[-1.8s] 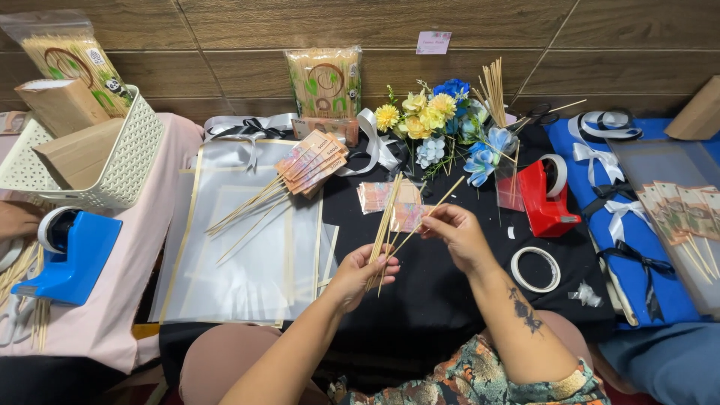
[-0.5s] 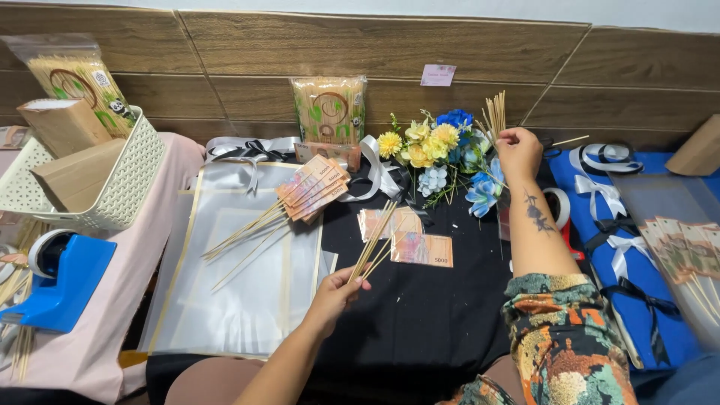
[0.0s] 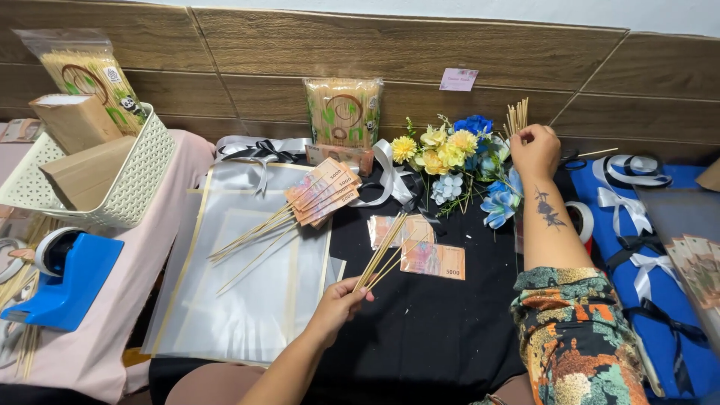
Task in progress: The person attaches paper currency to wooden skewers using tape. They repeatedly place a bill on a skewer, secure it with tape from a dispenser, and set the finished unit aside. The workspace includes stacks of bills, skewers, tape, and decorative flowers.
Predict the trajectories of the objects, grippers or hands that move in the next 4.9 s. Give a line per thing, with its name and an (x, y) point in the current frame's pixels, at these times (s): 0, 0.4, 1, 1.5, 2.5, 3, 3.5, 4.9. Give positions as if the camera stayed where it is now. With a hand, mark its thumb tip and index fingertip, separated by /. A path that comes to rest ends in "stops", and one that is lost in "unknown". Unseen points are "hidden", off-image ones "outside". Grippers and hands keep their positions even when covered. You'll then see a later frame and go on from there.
bunch of wooden skewers: (380, 254) (378, 255) (392, 286) (399, 285) (420, 293) (418, 290) (408, 282) (395, 278)
wooden skewer: (519, 121) (558, 112) (402, 321) hidden hidden hidden hidden hidden
left hand: (366, 288)/(371, 298) (366, 285)/(369, 301) (389, 306)/(395, 296) (394, 308)/(397, 293) (399, 315)/(410, 303) (394, 308)/(404, 297) (391, 305)/(398, 291) (383, 299)/(387, 281)
right hand: (518, 137)/(517, 139) (585, 92)/(586, 95) (420, 278)/(425, 277) (429, 263)/(432, 263) (413, 280)/(416, 278) (417, 280)/(419, 274) (419, 271)/(426, 267) (397, 293)/(404, 282)

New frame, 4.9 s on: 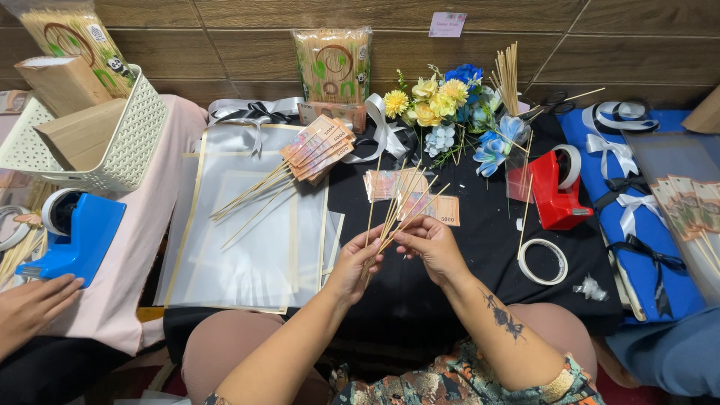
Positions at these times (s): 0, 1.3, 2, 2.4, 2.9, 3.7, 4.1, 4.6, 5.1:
bunch of wooden skewers: (393, 220) (372, 213) (309, 218) (310, 218) (308, 214) (297, 213) stops
wooden skewer: hidden hidden hidden hidden hidden (360, 243) (373, 252) (373, 250) (362, 249)
banknote in clear sleeve: (430, 209) (430, 209) (430, 209) (425, 208) (430, 202) (402, 247) stops
left hand: (382, 242)/(385, 227) (358, 233)/(359, 215) (287, 238)/(294, 216) (306, 231)/(309, 222) (298, 220)/(301, 220) (342, 246)/(349, 243) (360, 254)/(363, 254) (366, 251)/(367, 251) (382, 268)/(380, 254)
right hand: (395, 234)/(401, 225) (421, 230)/(425, 212) (549, 194)/(558, 185) (437, 226)/(435, 219) (453, 202)/(449, 200) (425, 247)/(422, 242) (425, 259)/(429, 253) (417, 256)/(417, 255) (416, 256)/(418, 259)

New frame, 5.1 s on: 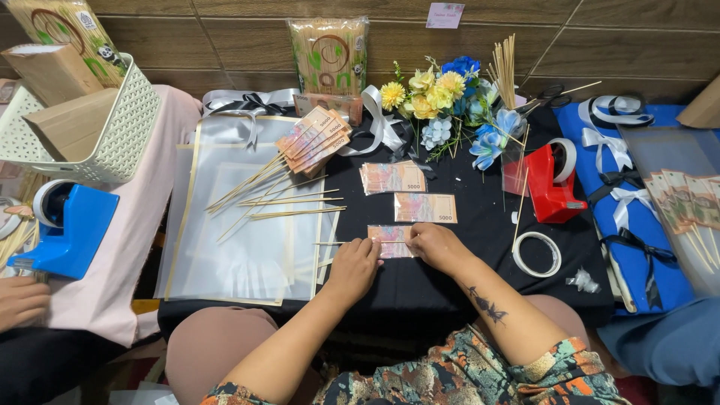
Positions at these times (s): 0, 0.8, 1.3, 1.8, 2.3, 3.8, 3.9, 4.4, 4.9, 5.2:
left hand: (380, 261)/(377, 246) (382, 267)/(374, 242) (374, 263)/(362, 220) (375, 263)/(374, 245) (373, 264)/(372, 238) (376, 258)/(379, 238) (376, 258)/(379, 237) (376, 257)/(379, 238) (377, 258)/(380, 238) (376, 262)/(377, 244)
right hand: (413, 249)/(416, 252) (412, 248)/(414, 251) (413, 246)/(414, 250) (413, 242)/(412, 238) (410, 241)/(411, 239) (575, 188)/(581, 192) (575, 191)/(583, 199) (568, 209)/(571, 210) (559, 225)/(566, 229) (512, 209)/(513, 202)

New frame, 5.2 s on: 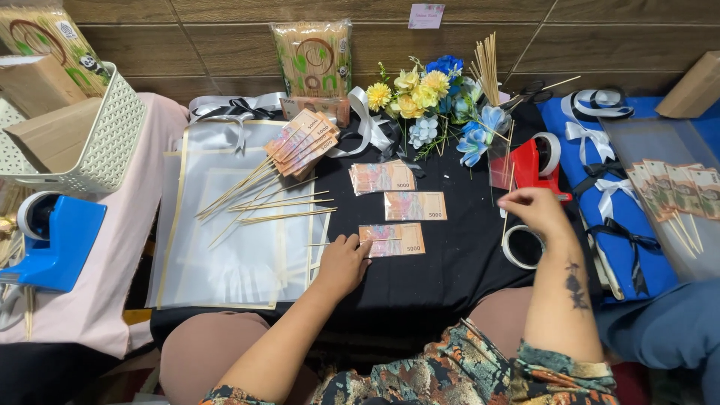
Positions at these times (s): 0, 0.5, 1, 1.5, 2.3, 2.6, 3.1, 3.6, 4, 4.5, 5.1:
left hand: (368, 262)/(368, 245) (368, 262)/(368, 245) (367, 262)/(368, 245) (368, 262)/(367, 245) (364, 260)/(366, 245) (357, 243)/(355, 243) (357, 236)/(351, 230) (356, 243)/(359, 246) (356, 249)/(363, 251) stops
right hand: (499, 204)/(500, 198) (413, 230)/(419, 222) (398, 239)/(402, 235) (399, 240)/(404, 240) (398, 244)/(397, 238) (398, 241)/(401, 226) (408, 232)/(407, 222) (431, 227)/(414, 219) (424, 236)/(419, 234) (401, 247)/(402, 245) (403, 248)/(404, 246)

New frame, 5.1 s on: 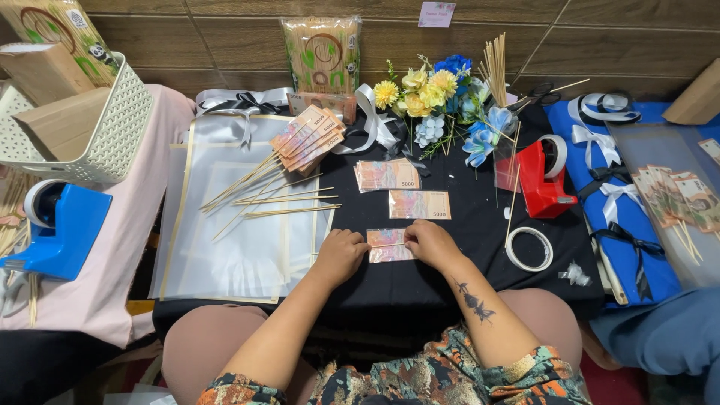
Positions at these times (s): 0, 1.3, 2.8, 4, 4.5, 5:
wooden skewer: (366, 247) (360, 248) (367, 258) (372, 254) (363, 267) (361, 258)
banknote in clear sleeve: (398, 244) (398, 245) (412, 252) (400, 228) (399, 254) (397, 252)
bunch of banknotes on skewers: (305, 141) (296, 91) (311, 138) (313, 138) (310, 135) (303, 129)
left hand: (363, 250)/(366, 249) (273, 139)/(279, 142) (287, 185)/(293, 184) (288, 184)/(294, 184) (283, 180)/(289, 180) (272, 153)/(263, 149)
right hand: (407, 246)/(408, 245) (406, 247)/(408, 244) (424, 240)/(415, 234) (419, 220)/(413, 218) (409, 259)/(409, 250) (404, 259)/(404, 251)

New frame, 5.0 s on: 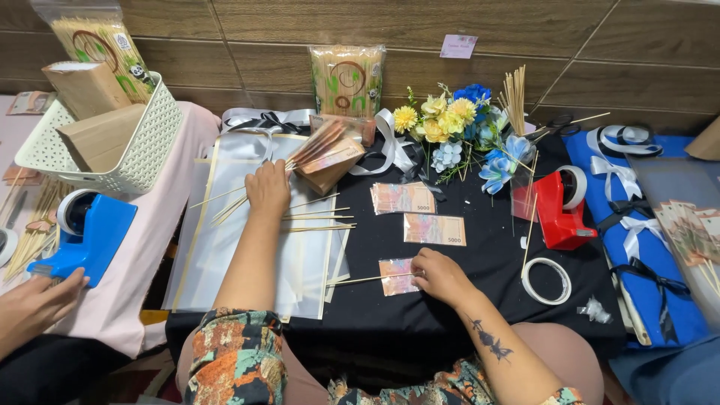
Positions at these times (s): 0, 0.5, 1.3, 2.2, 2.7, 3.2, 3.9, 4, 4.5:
wooden skewer: (372, 279) (373, 277) (377, 266) stops
left hand: (290, 171)/(281, 167) (293, 185)/(284, 161) (374, 280)/(380, 268) stops
right hand: (415, 283)/(416, 275) (415, 279)/(416, 273) (424, 271)/(424, 261) (591, 207)/(585, 199) (586, 221)/(578, 224) (584, 235)/(590, 244) (576, 236)/(579, 238) (577, 237)/(581, 237) (521, 232)/(524, 222)

